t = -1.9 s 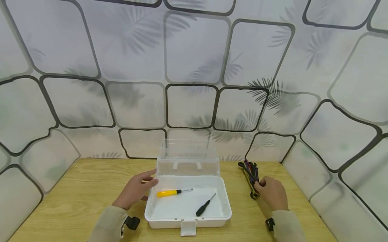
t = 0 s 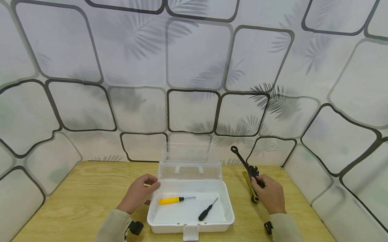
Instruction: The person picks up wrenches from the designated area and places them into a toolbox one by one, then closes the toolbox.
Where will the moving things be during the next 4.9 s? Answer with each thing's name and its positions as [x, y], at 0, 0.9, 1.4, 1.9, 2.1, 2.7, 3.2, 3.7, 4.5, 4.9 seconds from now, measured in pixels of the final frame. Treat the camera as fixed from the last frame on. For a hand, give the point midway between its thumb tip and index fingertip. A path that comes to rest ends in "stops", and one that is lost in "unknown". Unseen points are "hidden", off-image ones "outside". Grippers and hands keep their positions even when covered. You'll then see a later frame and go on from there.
black combination wrench: [247, 167] [246, 167] [245, 167] [242, 167] [241, 168] [238, 170] [235, 171] [231, 172] [227, 174] [225, 176]
right hand: [253, 180] [252, 180] [251, 180] [250, 180] [249, 180] [246, 181] [244, 182] [242, 184] [238, 185] [235, 187]

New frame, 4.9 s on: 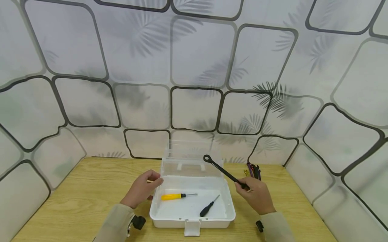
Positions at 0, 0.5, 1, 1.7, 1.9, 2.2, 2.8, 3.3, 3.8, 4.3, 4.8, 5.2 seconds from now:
black combination wrench: [226, 173] [224, 175] [222, 176] [214, 176] [208, 173] [199, 175] [194, 177] [193, 181] stops
right hand: [236, 184] [234, 184] [233, 185] [226, 184] [221, 181] [213, 180] [207, 179] [207, 184] [207, 184] [224, 173] [245, 174] [249, 174]

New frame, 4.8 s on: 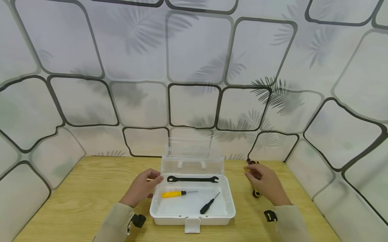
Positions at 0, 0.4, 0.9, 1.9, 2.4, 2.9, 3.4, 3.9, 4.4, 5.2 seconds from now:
right hand: [245, 171] [249, 171] [250, 172] [251, 171] [253, 173] [255, 181] [257, 191] stops

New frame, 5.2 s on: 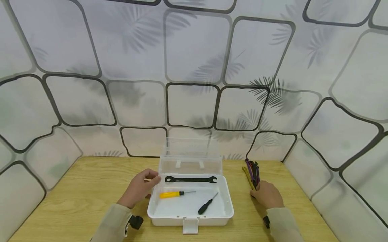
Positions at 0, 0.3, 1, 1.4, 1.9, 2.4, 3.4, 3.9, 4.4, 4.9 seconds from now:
gold combination wrench: [250, 181] [251, 181] [251, 180] [250, 180] [250, 179] [250, 177] [249, 176] [249, 175] [248, 173] [246, 171]
right hand: [255, 194] [255, 193] [255, 192] [254, 190] [254, 190] [254, 187] [254, 186] [254, 186] [253, 184] [252, 182]

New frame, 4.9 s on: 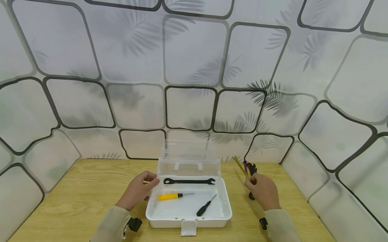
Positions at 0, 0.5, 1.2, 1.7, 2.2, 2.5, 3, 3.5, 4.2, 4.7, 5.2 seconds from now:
gold combination wrench: [244, 172] [243, 169] [242, 167] [241, 166] [239, 166] [238, 167] [233, 168] [232, 170] [228, 171] [225, 171] [223, 172]
right hand: [250, 183] [248, 182] [248, 180] [248, 179] [246, 178] [245, 178] [242, 179] [239, 180] [236, 180] [233, 180] [232, 180]

